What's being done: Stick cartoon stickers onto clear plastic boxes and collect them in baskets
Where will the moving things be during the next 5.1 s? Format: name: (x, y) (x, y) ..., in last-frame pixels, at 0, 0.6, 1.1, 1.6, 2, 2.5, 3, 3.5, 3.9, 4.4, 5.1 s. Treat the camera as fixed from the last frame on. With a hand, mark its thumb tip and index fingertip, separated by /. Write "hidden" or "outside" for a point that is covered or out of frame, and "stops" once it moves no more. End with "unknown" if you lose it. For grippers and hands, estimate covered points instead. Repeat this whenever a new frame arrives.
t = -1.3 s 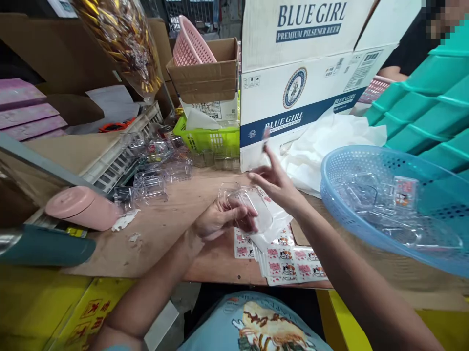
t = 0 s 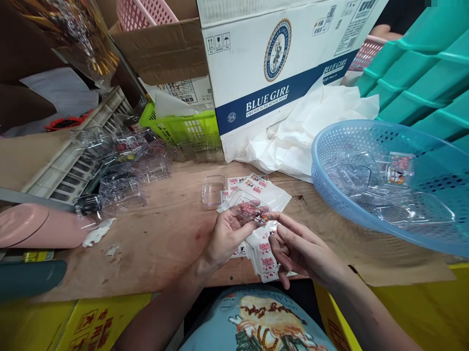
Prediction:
clear plastic box: (245, 211) (247, 210) (401, 189) hidden hidden hidden hidden hidden hidden hidden hidden
clear plastic box: (213, 192) (213, 192) (213, 192) (220, 201) (227, 202) (236, 204) (254, 198) (212, 193) (200, 198) stops
white sticker backing sheet: (264, 197) (264, 197) (264, 197) (264, 197) (264, 197) (268, 205) (280, 207) (261, 211) (257, 207) (257, 218) (252, 219)
left hand: (263, 223)/(264, 207) (247, 207)/(258, 203) (263, 207)/(260, 192) (236, 210)/(226, 181) (153, 172)/(157, 161) (239, 196)/(237, 197) (258, 202)/(260, 198) (225, 203)/(229, 199) (250, 199)/(242, 177) (255, 198)/(251, 196) (262, 205)/(275, 195)
right hand: (277, 226)/(260, 216) (264, 230)/(266, 206) (399, 201)/(431, 158) (251, 222)/(244, 194) (230, 230)/(220, 219) (265, 219)/(257, 215) (264, 207)/(265, 182) (272, 198)/(281, 174) (275, 188)/(275, 172) (275, 199)/(273, 188) (291, 190)/(284, 185)

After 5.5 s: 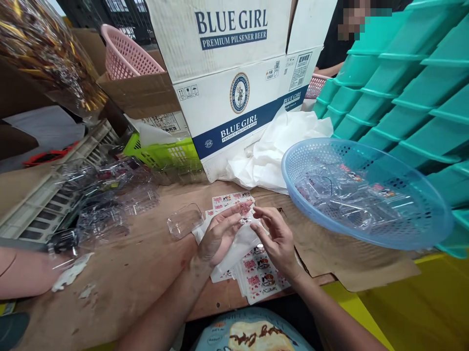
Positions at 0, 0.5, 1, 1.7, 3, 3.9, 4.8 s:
clear plastic box: (185, 220) (185, 220) (216, 220) (226, 226) (225, 225) (364, 185) hidden
white sticker backing sheet: (226, 237) (230, 223) (198, 198) (205, 179) (205, 179) (205, 179) (210, 205)
cartoon sticker: (245, 210) (266, 209) (232, 228) (233, 232) (232, 228) (351, 175) hidden
left hand: (242, 217)/(246, 206) (217, 219)/(211, 202) (217, 227)/(220, 218) (240, 240)/(240, 229) (237, 240)/(237, 232) (202, 191)/(190, 168) (231, 227)/(230, 221)
right hand: (257, 225)/(256, 209) (269, 217)/(268, 218) (243, 237)/(241, 238) (242, 235)/(241, 239) (240, 231)/(239, 238) (349, 189)/(397, 161) (234, 230)/(234, 224)

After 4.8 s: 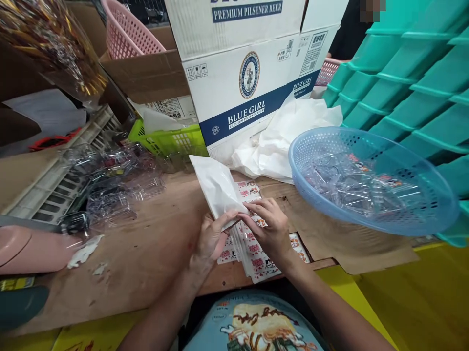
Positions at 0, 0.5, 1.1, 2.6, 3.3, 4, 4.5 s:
clear plastic box: hidden hidden hidden hidden (213, 205) (223, 215) (230, 212)
white sticker backing sheet: (218, 189) (228, 185) (221, 179) (226, 185) stops
cartoon sticker: hidden hidden (256, 206) (270, 168) (247, 168) (226, 218) (233, 217)
left hand: (239, 210)/(238, 205) (247, 212)/(245, 203) (253, 214)/(250, 206) (169, 193)/(158, 171) (189, 213)/(198, 208) (228, 226)/(226, 209) (238, 226)/(237, 209)
right hand: (242, 214)/(241, 208) (271, 198)/(262, 202) (259, 211)/(256, 203) (274, 196)/(277, 175) (214, 210)/(248, 176) (254, 247)/(240, 215) (256, 238)/(242, 213)

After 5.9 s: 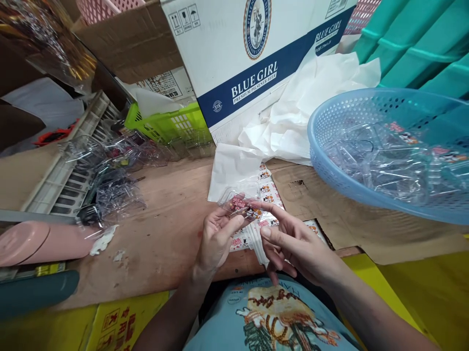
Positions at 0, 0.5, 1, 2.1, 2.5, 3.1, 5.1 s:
clear plastic box: (237, 206) (234, 203) (241, 206) (386, 162) outside stops
clear plastic box: hidden hidden hidden (237, 189) (201, 196) (192, 190) (192, 190)
full cartoon sticker sheet: (270, 205) (270, 205) (270, 205) (270, 205) (270, 219) (254, 219) (257, 199)
left hand: (245, 215)/(244, 204) (239, 206)/(244, 201) (235, 203)/(238, 204) (248, 201)/(239, 176) (208, 204)/(200, 179) (251, 199)/(246, 186) (253, 189)/(248, 185)
right hand: (261, 228)/(249, 202) (249, 238)/(253, 198) (261, 230)/(277, 190) (336, 177)/(353, 135) (260, 186)/(258, 171) (256, 180)/(260, 180) (263, 175)/(264, 176)

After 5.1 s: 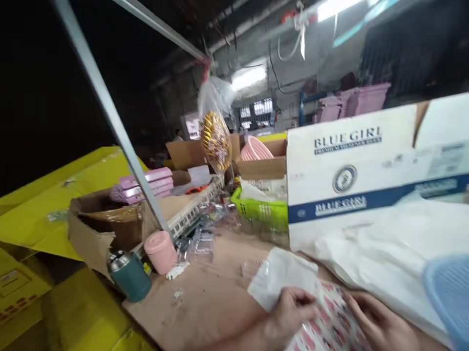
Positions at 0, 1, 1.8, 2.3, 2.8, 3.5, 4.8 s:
clear plastic box: (254, 270) (254, 270) (254, 270) (254, 270) (282, 294) (312, 316) (314, 318)
full cartoon sticker sheet: (330, 327) outside outside outside outside stops
cartoon sticker: hidden hidden (356, 301) (351, 311) (327, 249) (326, 322) (321, 325)
left hand: (324, 308)/(316, 298) (325, 314)/(321, 308) (329, 321)/(335, 299) (305, 309)/(307, 279) (276, 298)/(277, 272) (319, 331)/(318, 315) (315, 322)/(322, 324)
right hand: (339, 297)/(340, 301) (329, 310)/(323, 308) (361, 303)/(355, 302) (365, 319)/(365, 329) (297, 319)/(327, 266) outside/(343, 342) outside/(325, 333)

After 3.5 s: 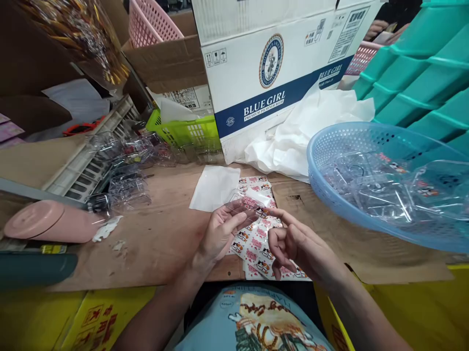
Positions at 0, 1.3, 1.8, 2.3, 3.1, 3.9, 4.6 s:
clear plastic box: (245, 206) (247, 206) (255, 207) (259, 208) stops
left hand: (249, 214)/(249, 204) (246, 210)/(251, 208) (259, 215)/(266, 210) (240, 203)/(262, 206) (248, 211)/(242, 208) (246, 207)/(241, 209) (247, 205)/(242, 206)
right hand: (288, 226)/(265, 212) (265, 227)/(253, 213) (265, 216)/(269, 194) (271, 212)/(271, 197) (256, 221)/(277, 204) stops

